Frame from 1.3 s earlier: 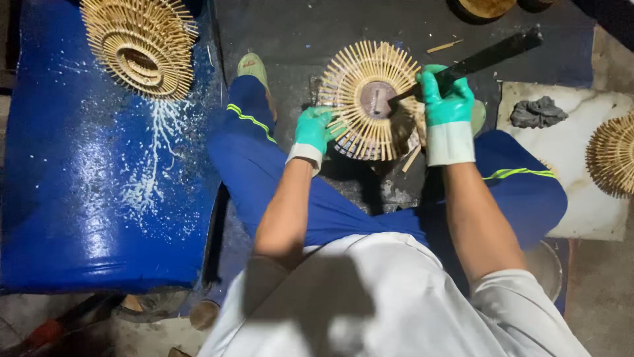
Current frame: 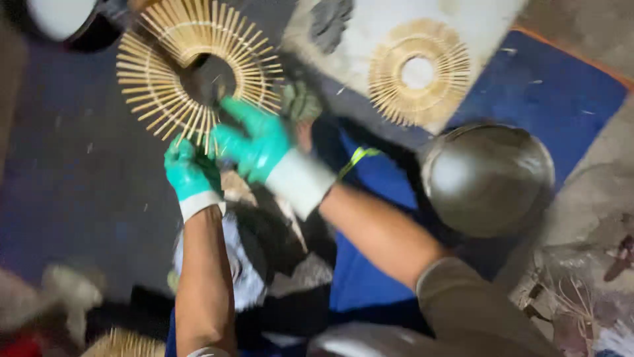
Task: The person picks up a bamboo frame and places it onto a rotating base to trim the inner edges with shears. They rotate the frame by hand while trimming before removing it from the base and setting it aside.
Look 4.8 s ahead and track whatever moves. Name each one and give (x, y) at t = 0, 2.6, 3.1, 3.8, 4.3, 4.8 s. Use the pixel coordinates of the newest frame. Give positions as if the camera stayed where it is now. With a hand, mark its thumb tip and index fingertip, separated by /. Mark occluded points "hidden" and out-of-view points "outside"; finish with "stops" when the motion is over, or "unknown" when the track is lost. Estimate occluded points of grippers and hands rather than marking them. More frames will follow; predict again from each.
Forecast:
round spoked bamboo frame: (203, 77) hidden (412, 86) stops
round spoked bamboo frame: hidden outside (120, 263) (158, 261) (175, 268) (183, 282)
long dark metal knife: (163, 42) hidden (188, 168) (194, 185) (190, 189) (197, 211)
left hand: (189, 140)/(191, 143) outside (104, 342)/(87, 327) (217, 264)/(192, 239) (218, 257)/(202, 254) (221, 264)/(211, 271)
right hand: (220, 137)/(224, 103) (218, 119)/(225, 124) (185, 181)/(187, 188) (197, 215)/(191, 207) (200, 219)/(196, 213) (198, 240)/(183, 228)

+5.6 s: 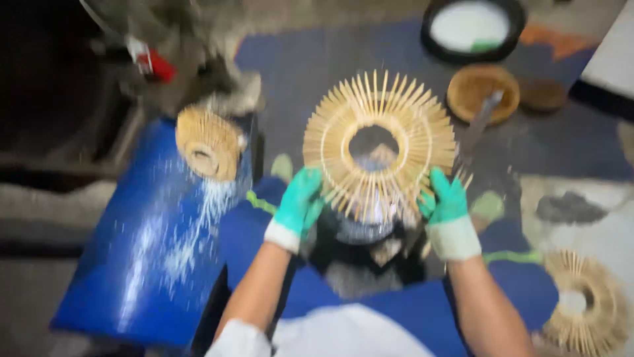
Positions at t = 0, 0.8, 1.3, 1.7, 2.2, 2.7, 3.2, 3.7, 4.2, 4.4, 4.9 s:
round spoked bamboo frame: (376, 148) (367, 129) (371, 129) (374, 134) (358, 123) (366, 134) (366, 118) (364, 129) (364, 119) stops
long dark metal knife: (464, 164) (419, 224) (425, 236) (418, 243) (418, 233) (429, 257) (409, 227) (417, 237) (411, 229) (419, 248) (423, 246)
left hand: (320, 172)/(322, 163) (331, 159)/(324, 145) (330, 159)/(323, 144) (330, 160)/(325, 144) (322, 153)/(316, 141) (324, 159)/(320, 148) (332, 166)/(324, 142) (324, 157)/(318, 146) stops
right hand: (435, 170)/(433, 167) (412, 208)/(403, 191) (410, 215)/(400, 199) (410, 220)/(396, 209) (407, 209)/(397, 192) (407, 218)/(393, 201) (407, 211)/(394, 194) (404, 215)/(391, 197) (403, 208)/(390, 191) (406, 206)/(394, 188) (405, 210)/(392, 195)

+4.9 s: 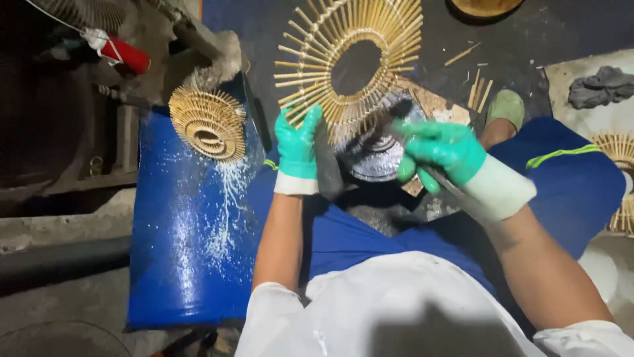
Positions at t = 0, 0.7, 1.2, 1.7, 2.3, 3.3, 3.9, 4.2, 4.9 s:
round spoked bamboo frame: (354, 65) (351, 75) (353, 67) (353, 66) (350, 59) (354, 70) (348, 71) (354, 79) (343, 71)
long dark metal knife: (444, 181) (441, 179) (425, 167) (448, 187) (434, 156) (440, 176) (431, 174) (437, 178) (445, 178)
left hand: (316, 115)/(306, 103) (316, 116)/(305, 104) (325, 120)/(311, 102) (317, 115)/(305, 101) (325, 115)/(308, 92) (317, 115)/(305, 103) (314, 117)/(299, 103) (315, 116)/(301, 102) (307, 117)/(293, 105)
right hand: (416, 149)/(398, 136) (416, 150)/(396, 135) (414, 146)/(395, 132) (417, 150)/(398, 136) (425, 133)/(403, 120) (417, 150)/(397, 137) (416, 154)/(394, 132) (415, 151)/(395, 140) (413, 146)/(394, 143)

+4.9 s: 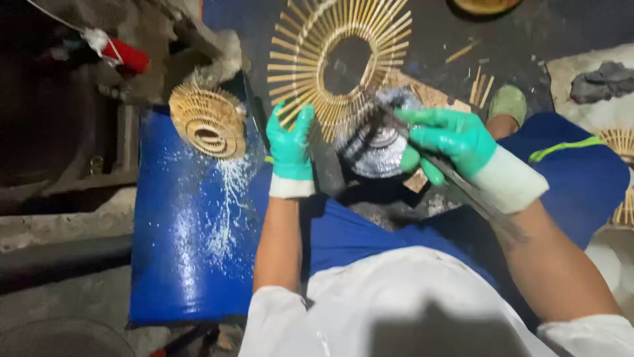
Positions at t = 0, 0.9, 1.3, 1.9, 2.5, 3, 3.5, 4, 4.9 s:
round spoked bamboo frame: (345, 63) (345, 62) (356, 66) (344, 68) (339, 63) (351, 70) (360, 92) (368, 124) (366, 123)
long dark metal knife: (448, 171) (427, 145) (445, 170) (454, 180) (428, 151) (460, 174) (445, 118) (417, 98) (408, 92)
left hand: (309, 110)/(295, 98) (315, 113)/(301, 99) (318, 112)/(303, 94) (311, 109)/(298, 94) (315, 112)/(303, 101) (315, 118)/(307, 109) (339, 135)/(343, 115) (338, 148)/(318, 129) (376, 137)/(369, 116)
right hand: (415, 139)/(397, 136) (417, 133)/(401, 115) (420, 142)/(398, 127) (416, 138)/(396, 125) (417, 128)/(395, 116) (424, 143)/(404, 134) (465, 82)/(447, 91) (410, 117)/(416, 120) (400, 115)/(410, 114)

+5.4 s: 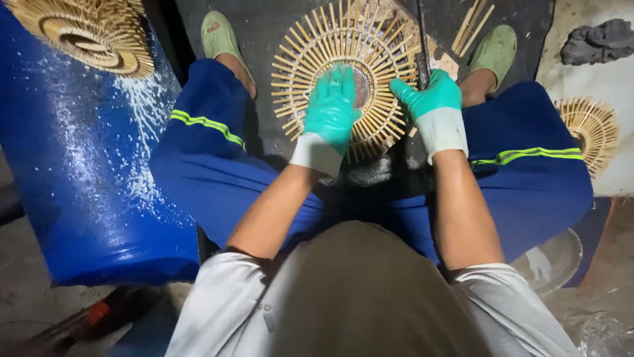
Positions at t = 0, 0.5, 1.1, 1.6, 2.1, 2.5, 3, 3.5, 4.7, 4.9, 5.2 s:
round spoked bamboo frame: (344, 83) (343, 86) (349, 99) (340, 99) (335, 88) (347, 96) (333, 101) (334, 102) (345, 95) (338, 104) (340, 101)
long dark metal knife: (426, 69) (421, 89) (387, 114) stops
round metal turntable base: (345, 91) (345, 91) (345, 91) (346, 105) (342, 97) (353, 100) (340, 106) (341, 108) (348, 103) (343, 111) (343, 108)
left hand: (358, 110)/(347, 66) (358, 112)/(352, 70) (316, 113)/(311, 98) (329, 113)/(314, 90) (331, 104)/(319, 90) (316, 113)/(315, 106) (316, 109)/(308, 91) (316, 126)/(311, 108) (335, 126)/(311, 85) (333, 134)/(306, 100) (341, 139)/(304, 103)
right hand: (394, 84)/(411, 78) (394, 86)/(413, 86) (429, 105)/(436, 110) (339, 69)/(366, 66) (328, 61)/(350, 61) (368, 35)/(387, 49) (321, 78)/(346, 70) (326, 80)/(349, 73) (352, 71)/(375, 79) (355, 70)/(376, 78) (345, 77)/(369, 86)

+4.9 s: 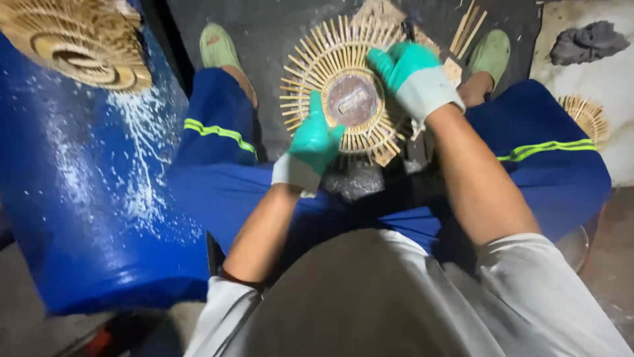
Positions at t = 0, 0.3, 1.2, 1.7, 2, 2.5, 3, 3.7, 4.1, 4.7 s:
round spoked bamboo frame: (349, 93) (351, 90) (355, 84) (354, 80) (352, 81) (354, 80) (350, 83) (360, 84) (360, 80) (358, 70)
round metal turntable base: (352, 100) (352, 98) (354, 91) (354, 89) (353, 88) (354, 89) (351, 90) (359, 91) (358, 85) (356, 78)
left hand: (341, 125)/(314, 90) (351, 129)/(313, 92) (339, 95)/(328, 46) (343, 102)/(332, 49) (329, 97)/(324, 55) (338, 116)/(322, 70) (336, 117)/(316, 72) (322, 107)/(326, 93) (326, 71)/(325, 42) (326, 73)/(333, 49)
right hand: (371, 56)/(390, 65) (359, 64)/(382, 73) (375, 73)/(393, 89) (371, 49)/(391, 63) (399, 54)/(410, 77) (364, 51)/(385, 56) (384, 54)/(390, 63) (413, 75)/(412, 99) (409, 60)/(414, 80) (376, 38)/(392, 50)

